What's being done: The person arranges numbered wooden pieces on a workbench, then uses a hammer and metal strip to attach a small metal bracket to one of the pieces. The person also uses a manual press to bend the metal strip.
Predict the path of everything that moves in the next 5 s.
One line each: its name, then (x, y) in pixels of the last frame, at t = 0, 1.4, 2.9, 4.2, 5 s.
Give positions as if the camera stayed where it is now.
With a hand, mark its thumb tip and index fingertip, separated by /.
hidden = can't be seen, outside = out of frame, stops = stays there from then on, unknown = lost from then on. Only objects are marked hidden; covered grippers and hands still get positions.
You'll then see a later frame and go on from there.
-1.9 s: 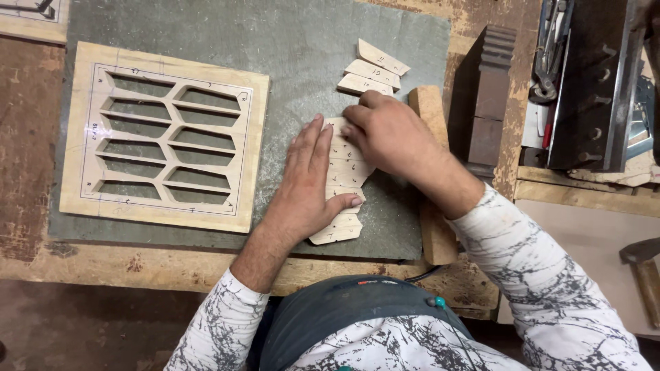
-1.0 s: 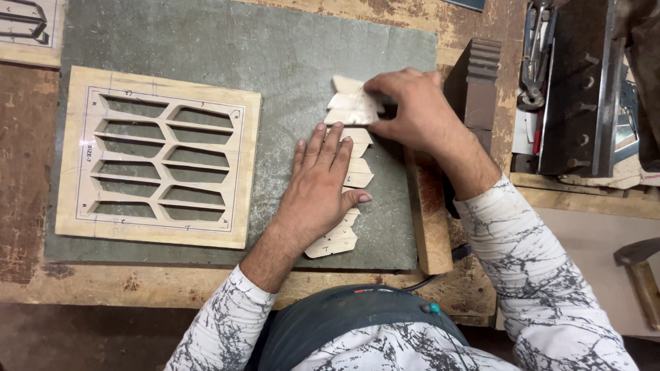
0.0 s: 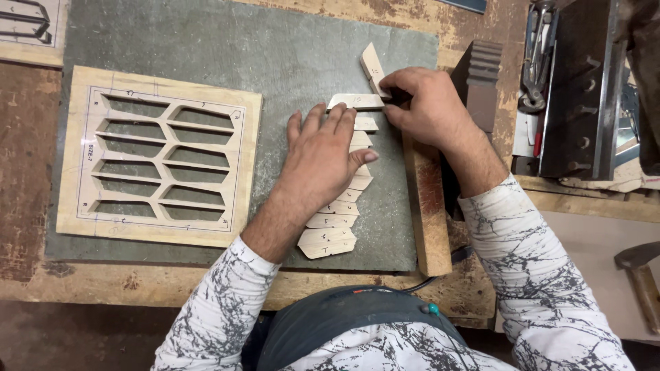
numbered wooden piece: (362, 124) (363, 121) (363, 121) (378, 139) (381, 133)
numbered wooden piece: (356, 101) (367, 93) (373, 107) (391, 126) (391, 126)
numbered wooden piece: (372, 67) (347, 45) (378, 93) (384, 112) (384, 112)
left hand: (375, 153)/(347, 108) (341, 68)/(325, 43) (347, 268)/(326, 192) (353, 147)/(345, 130) (367, 133)/(354, 80)
right hand: (388, 106)/(384, 82) (380, 103)/(378, 82) (397, 102)/(386, 78) (396, 141)/(394, 131) (386, 162)/(400, 146)

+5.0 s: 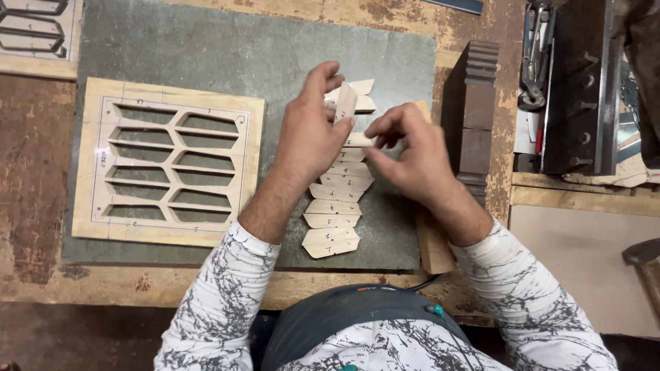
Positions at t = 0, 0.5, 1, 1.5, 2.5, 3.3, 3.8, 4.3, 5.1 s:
numbered wooden piece: (332, 248) (332, 248) (332, 248) (332, 248) (332, 248) (332, 248) (332, 248) (332, 248) (374, 222)
numbered wooden piece: (330, 235) (330, 235) (330, 235) (330, 235) (330, 235) (330, 235) (330, 235) (330, 235) (378, 208)
numbered wooden piece: (332, 221) (332, 221) (332, 221) (332, 221) (332, 221) (373, 194) (367, 195) (367, 195) (388, 193)
numbered wooden piece: (334, 207) (334, 207) (334, 207) (334, 207) (334, 207) (380, 181) (372, 182) (372, 182) (390, 180)
numbered wooden piece: (334, 193) (334, 193) (334, 193) (334, 193) (334, 193) (394, 158) (421, 152) stops
numbered wooden piece: (346, 181) (346, 181) (346, 181) (346, 181) (346, 181) (398, 145) (421, 138) stops
numbered wooden piece: (348, 169) (348, 169) (348, 169) (348, 169) (348, 169) (402, 131) (420, 124) stops
numbered wooden piece: (351, 155) (351, 155) (351, 155) (351, 155) (351, 155) (385, 115) (383, 117) (378, 117) (385, 113)
numbered wooden piece: (358, 140) (358, 140) (358, 140) (358, 140) (358, 140) (383, 101) (384, 102) (379, 103) (386, 100)
numbered wooden piece: (345, 104) (368, 120) (342, 114) (365, 105) (365, 105) (365, 105) (403, 86) (391, 88) (386, 83)
numbered wooden piece: (364, 104) (364, 104) (341, 102) (346, 95) (381, 79) (381, 79) (389, 72) (386, 74) (388, 69)
numbered wooden piece: (357, 88) (357, 88) (357, 88) (345, 79) (380, 64) (380, 64) (385, 56) (385, 58) (429, 48)
long wooden block: (430, 211) (430, 211) (430, 211) (430, 211) (437, 190) (462, 142) (461, 143) (460, 145) (474, 143)
left hand: (346, 116)/(329, 63) (349, 118)/(360, 112) (326, 170)/(322, 148) (335, 257)/(322, 207) (352, 237)/(328, 176) (373, 115)/(348, 80) (360, 62)/(343, 34) (354, 59)/(338, 32) (355, 149)/(343, 117)
right hand: (366, 144)/(379, 127) (406, 121)/(415, 113) (358, 112)/(358, 106) (368, 82)/(364, 65) (399, 175)/(433, 119) (404, 148)/(431, 107) (406, 150)/(432, 112) (402, 149)/(430, 111) (421, 180)/(439, 144)

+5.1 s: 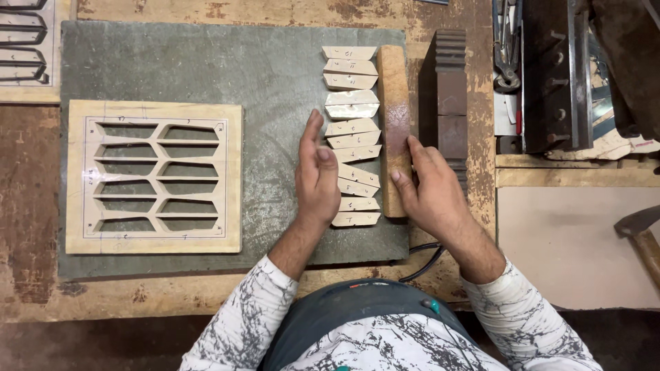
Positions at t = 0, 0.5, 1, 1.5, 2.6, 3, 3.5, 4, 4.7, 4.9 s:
numbered wooden piece: (356, 218) (364, 209) (364, 202) (360, 203) (365, 181) (365, 181) (365, 181) (365, 181) (356, 190) (354, 198)
numbered wooden piece: (358, 204) (367, 198) (364, 189) (359, 189) (354, 173) stops
numbered wooden piece: (357, 189) (361, 184) (362, 176) (356, 163) stops
numbered wooden piece: (358, 175) (356, 170) (360, 163) (357, 151) stops
numbered wooden piece: (352, 111) (352, 111) (352, 111) (352, 111) (359, 91) (353, 92) stops
numbered wooden piece: (352, 98) (352, 98) (352, 98) (352, 98) (359, 77) stops
numbered wooden piece: (350, 81) (350, 81) (350, 81) (350, 81) (353, 62) (350, 57) (352, 50) (355, 40) (365, 92) (365, 92)
numbered wooden piece: (350, 67) (350, 67) (350, 67) (350, 67) (352, 46) (351, 40) (354, 34) (358, 25) (367, 81) (367, 81)
numbered wooden piece: (349, 53) (349, 53) (349, 53) (349, 53) (349, 53) (349, 53) (365, 15) (367, 6) (371, 71) (371, 71)
long wooden block: (395, 130) (397, 126) (399, 128) (398, 129) (398, 111) (400, 106) (399, 101) (397, 92) (401, 132) (401, 132)
left hand: (322, 148)/(312, 117) (359, 220)/(353, 190) (363, 213)/(338, 172) (362, 211)/(331, 165) (321, 55)/(304, 38) (311, 37)/(297, 21) outside outside (331, 191)/(314, 162) (337, 202)/(318, 168)
right hand: (396, 172)/(411, 135) (390, 178)/(411, 139) (391, 180)/(412, 141) (388, 182)/(409, 142) (376, 162)/(410, 105) (376, 157)/(407, 100) (373, 152)/(404, 94) (371, 146)/(401, 90) (380, 214)/(383, 201) (360, 213)/(361, 192)

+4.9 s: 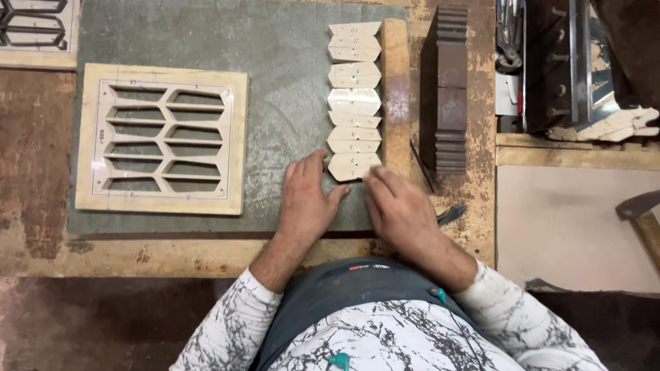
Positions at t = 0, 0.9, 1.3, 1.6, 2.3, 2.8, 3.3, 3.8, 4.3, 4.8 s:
numbered wooden piece: (354, 172) (351, 189) (342, 183) (342, 183) (342, 183) (414, 196) (517, 195) (519, 183) (511, 184) (506, 181)
left hand: (346, 190)/(326, 155) (338, 183)/(324, 158) (322, 136)/(315, 130) (318, 131)/(306, 128) (322, 124)/(305, 125) (394, 206)/(389, 187) (499, 206)/(495, 187) (509, 196)/(504, 175) (510, 197)/(506, 178) (510, 198)/(511, 176)
right hand: (366, 196)/(366, 175) (369, 205)/(369, 184) (368, 213)/(373, 199) (367, 204)/(372, 191) (393, 228)/(399, 218) (466, 225)/(470, 217) outside unknown

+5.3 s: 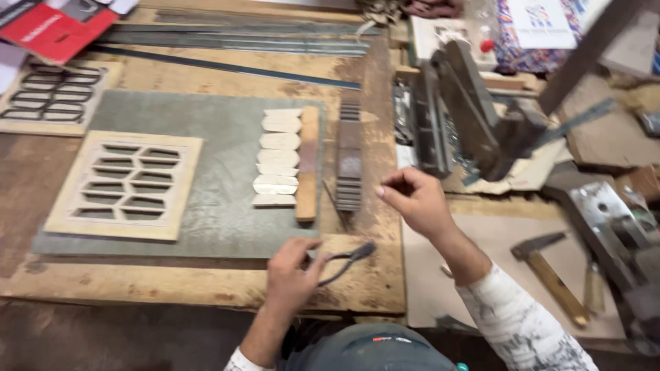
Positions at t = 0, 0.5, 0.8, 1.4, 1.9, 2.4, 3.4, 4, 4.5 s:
long blue steel strip: (227, 67) (227, 67) (211, 54) (212, 57) (203, 44) (266, 80) (349, 218) (387, 169) (336, 170)
metal cutter lever: (583, 57) (583, 57) (583, 57) (583, 57) (583, 57) (583, 57) (583, 57) (583, 57) outside
left hand: (330, 254)/(321, 242) (297, 247)/(291, 244) (294, 253)/(290, 251) (295, 254)/(292, 252) (289, 246)/(286, 243) (303, 225)/(299, 225) (314, 204)/(311, 203) (385, 174)/(367, 169) (421, 167)/(402, 161)
right hand: (379, 189)/(384, 184) (340, 96)/(345, 82) (338, 83)/(342, 69) (335, 73)/(339, 65) (324, 42)/(332, 34) (430, 145)/(428, 151) (572, 276)/(573, 273) outside outside

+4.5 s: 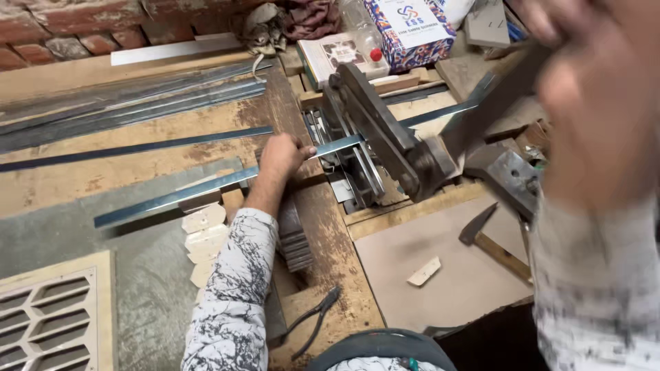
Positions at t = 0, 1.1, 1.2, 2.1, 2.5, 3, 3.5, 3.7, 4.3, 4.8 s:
numbered wooden piece: (424, 271) (424, 271) (424, 271) (439, 201) (443, 204) (453, 202) stops
long blue steel strip: (247, 174) (288, 267) (314, 288) (345, 273) (411, 239) (421, 199) (433, 238) (426, 201) (421, 225) (418, 213)
left hand: (315, 146)/(300, 148) (370, 242)/(377, 226) (383, 261)/(385, 246) (378, 242)/(374, 226) (423, 224)/(421, 204) (429, 210)/(422, 195) (449, 216)/(444, 199) (436, 212)/(430, 195) (432, 218)/(437, 191) (426, 214)/(431, 192)
right hand: outside (486, 47)/(489, 41) unknown

